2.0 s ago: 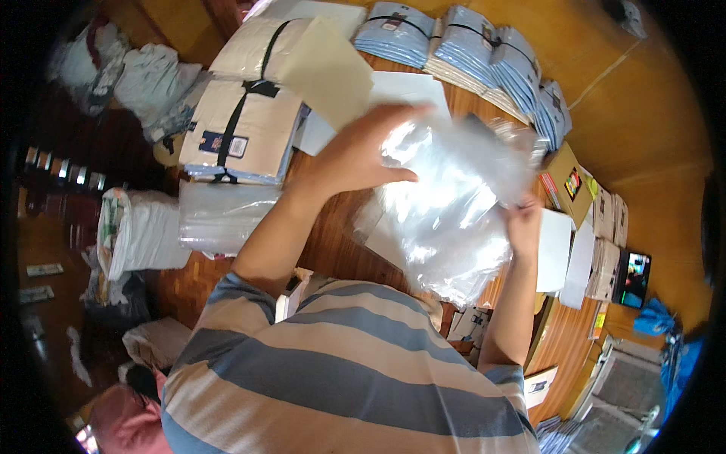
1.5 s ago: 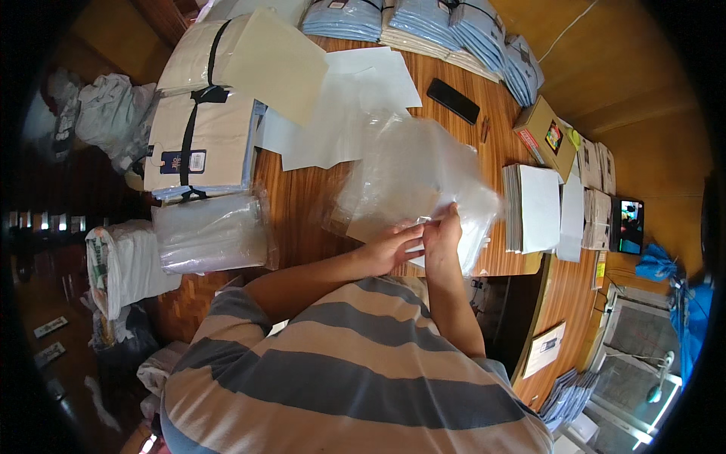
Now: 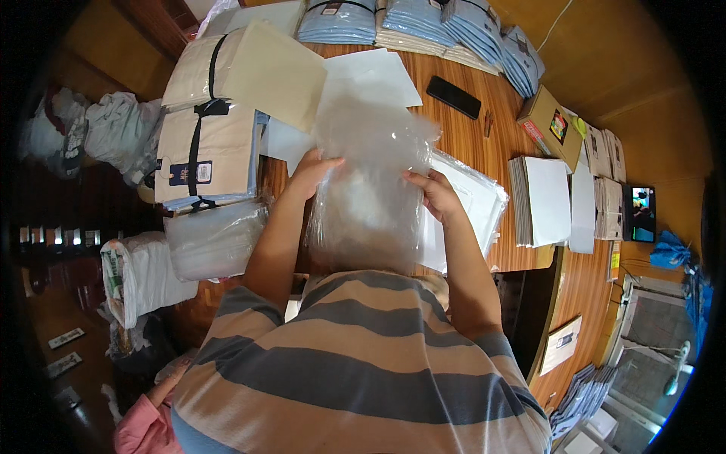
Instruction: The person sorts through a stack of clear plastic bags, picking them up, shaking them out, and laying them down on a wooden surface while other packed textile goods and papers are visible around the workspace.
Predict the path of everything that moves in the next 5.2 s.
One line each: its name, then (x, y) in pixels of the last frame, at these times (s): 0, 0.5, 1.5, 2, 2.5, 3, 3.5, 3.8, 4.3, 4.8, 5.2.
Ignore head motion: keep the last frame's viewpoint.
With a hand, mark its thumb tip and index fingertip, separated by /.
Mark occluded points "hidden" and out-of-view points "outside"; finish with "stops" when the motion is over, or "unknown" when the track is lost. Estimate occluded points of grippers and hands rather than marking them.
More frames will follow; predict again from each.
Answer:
stack of clear plastic bags: (369, 187) (377, 180) (383, 193) (384, 194) (381, 192) (308, 206) (279, 221) (281, 221) (434, 205) (417, 197) (413, 202)
clear plastic bag: hidden hidden (449, 214) (451, 214) (456, 217) (477, 154) (383, 28) (391, 5) outside (480, 104) (418, 197)
white paper sheet: hidden hidden (444, 217) (447, 218) (453, 219) (476, 161) (382, 36) (345, 49) (368, 92) stops
white paper sheet: hidden hidden hidden hidden hidden hidden hidden (396, 12) (405, 59) stops
left hand: (345, 156)/(339, 150) (348, 180)/(343, 168) (350, 196)/(350, 189) (352, 196)/(352, 190) (348, 195)/(348, 188) (267, 204)/(264, 190) (243, 234)/(236, 223) (257, 233)/(254, 221) (414, 163)/(417, 149) (393, 203)/(388, 202) (384, 191)/(386, 193)
right hand: (408, 176)/(410, 173) (410, 179)/(411, 175) (473, 215)/(481, 220) (483, 212)/(485, 215) (497, 210)/(495, 215) (528, 118)/(521, 122) outside outside unknown

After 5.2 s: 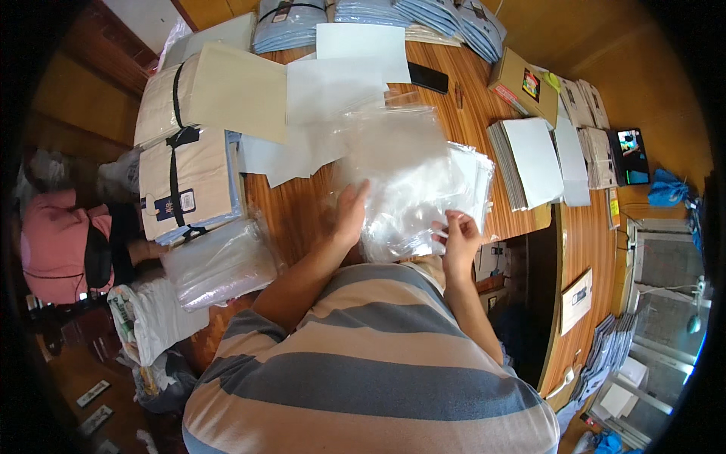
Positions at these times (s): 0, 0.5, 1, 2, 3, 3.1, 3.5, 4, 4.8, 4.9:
stack of clear plastic bags: (399, 187) (405, 187) (398, 185) (396, 180) (395, 189) (392, 186) (269, 197) (224, 224) (225, 211) (227, 210)
left hand: (368, 182)/(370, 183) (378, 194)/(368, 185) (374, 194)/(369, 191) (369, 191)/(367, 191) (364, 187)/(363, 179) (362, 181)/(357, 172) (216, 166)/(208, 149) (147, 220)/(132, 207) (154, 202)/(143, 192) (155, 200)/(145, 192)
right hand: (452, 213)/(452, 215) (426, 252)/(427, 254) (433, 201)/(440, 198) (448, 183)/(444, 187) (438, 204)/(439, 202) (449, 193)/(452, 194) (452, 193)/(480, 189) (490, 185)/(489, 189) (443, 179)/(472, 175) (445, 180)/(469, 180)

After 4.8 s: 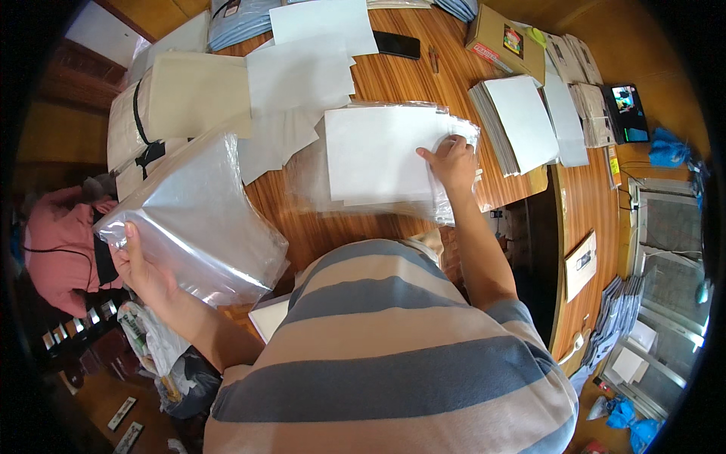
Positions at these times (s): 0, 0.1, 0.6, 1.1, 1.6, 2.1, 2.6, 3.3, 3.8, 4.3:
stack of clear plastic bags: (198, 221) (201, 220) (203, 222) (208, 218) (211, 218) (214, 219) (222, 245) (227, 236) (233, 229) (243, 234)
clear plastic bag: hidden hidden (389, 156) (381, 180) (394, 166) (382, 97) (289, 9) outside outside outside
white paper sheet: hidden hidden hidden (381, 180) (403, 170) (393, 103) (272, 53) (293, 54) (297, 68) (297, 68)
left hand: (130, 228)/(120, 221) (130, 227)/(120, 220) (132, 226)/(125, 217) (139, 214)/(132, 205) (141, 219)/(135, 210) (149, 218)/(138, 208) (169, 266)/(154, 254) (193, 243)/(181, 230) (204, 233)/(195, 219) (212, 234)/(202, 222)
right hand: (425, 151)/(456, 144) (428, 152)/(454, 149) (434, 164)/(445, 165) (421, 157)/(459, 140) (451, 149)/(463, 160) (435, 28)/(449, 48) outside unknown

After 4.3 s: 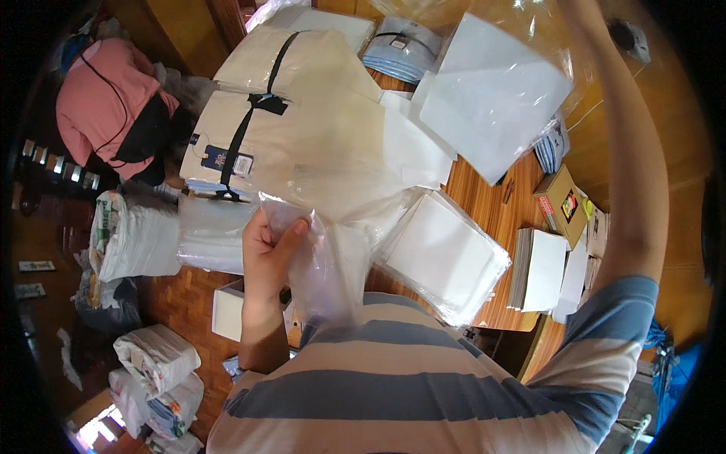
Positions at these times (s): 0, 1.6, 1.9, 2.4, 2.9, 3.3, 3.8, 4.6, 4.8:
stack of clear plastic bags: (329, 241) (442, 239) (441, 242) (440, 241) (441, 244) (438, 244) (441, 242) stops
clear plastic bag: (505, 68) (549, 112) (529, 118) (440, 235) hidden hidden hidden hidden hidden
white paper sheet: (495, 96) (449, 110) stops
left hand: (301, 221)/(296, 205) (418, 221)/(419, 215) (417, 225)/(415, 219) (406, 218)/(404, 216) (403, 219)/(401, 212) (404, 219)/(395, 206) (406, 212)/(399, 209) (434, 207)/(426, 200) (447, 196)/(441, 186)
right hand: outside/(564, 3) (625, 66)/(630, 80) (586, 149)/(583, 163) (471, 288)/(468, 293) (472, 262)/(489, 257) (467, 278)/(469, 281) (469, 264)/(485, 259) (478, 239)/(495, 239) (482, 235)/(497, 231)

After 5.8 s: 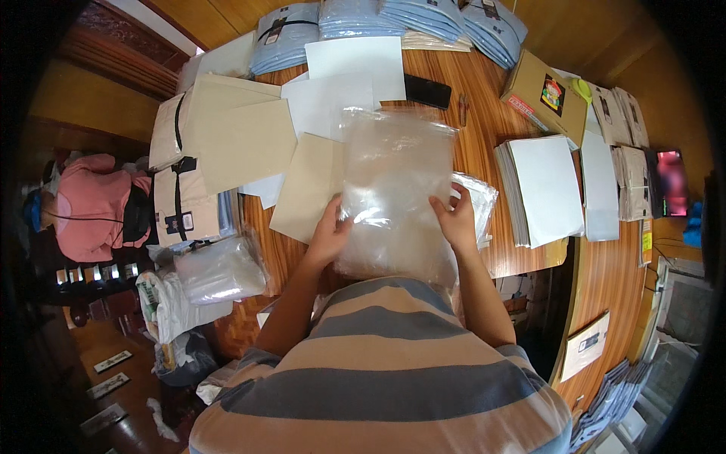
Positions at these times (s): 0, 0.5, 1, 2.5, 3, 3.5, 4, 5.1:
stack of clear plastic bags: (397, 195) (399, 188) (403, 195) (352, 195) (290, 215) (244, 271) (248, 263) (364, 175)
clear plastic bag: hidden hidden hidden (429, 220) (414, 191) (314, 59) (300, 18) outside
white paper sheet: hidden hidden hidden (425, 225) (421, 196) (322, 66) (279, 37) (324, 121)
left hand: (352, 213)/(343, 192) (353, 155)/(340, 139) (343, 182)/(334, 168) (313, 214)/(301, 192) (243, 220)/(227, 194) (196, 278)/(177, 258) (204, 278)/(182, 256) (337, 147)/(322, 99)
right hand: (432, 197)/(443, 189) (430, 165)/(440, 167) (437, 174)/(442, 167) (448, 212)/(454, 221) (448, 148)/(452, 168) outside outside unknown

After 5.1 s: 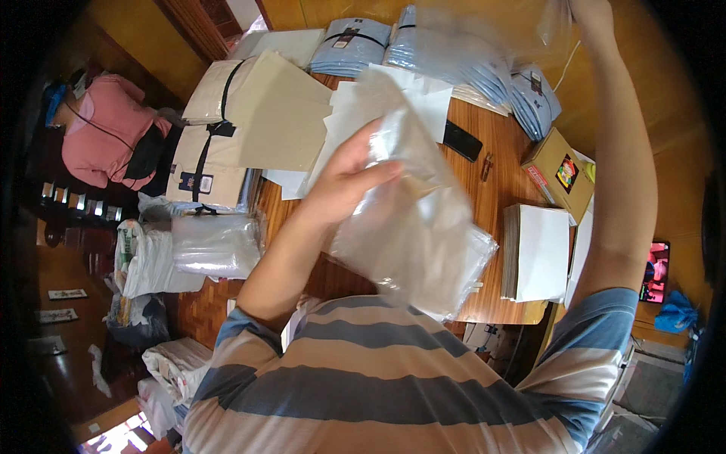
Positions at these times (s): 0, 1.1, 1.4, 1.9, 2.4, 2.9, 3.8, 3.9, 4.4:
stack of clear plastic bags: (408, 199) (422, 223) (302, 203) (196, 264) (202, 264) (225, 255) (281, 244) (282, 245) (420, 196)
clear plastic bag: (488, 40) (422, 221) hidden hidden hidden hidden hidden hidden hidden
clear plastic bag: hidden hidden (414, 259) (393, 244) (408, 241) (424, 80) (402, 30) (414, 17) (487, 43)
white paper sheet: hidden hidden (413, 262) (410, 248) (420, 242) (426, 83) (347, 79) stops
left hand: (395, 167)/(392, 121) (398, 220)/(387, 201) (251, 173)/(237, 133) (124, 246)/(116, 229) (140, 248)/(129, 232) (168, 253)/(150, 231) (246, 237)/(223, 199) (258, 234)/(236, 193) (393, 168)/(388, 137)
right hand: outside (425, 294)/(423, 300) (431, 262)/(427, 260) (406, 175)/(420, 177) (473, 228)/(477, 237) (466, 28)/(470, 46) outside outside outside

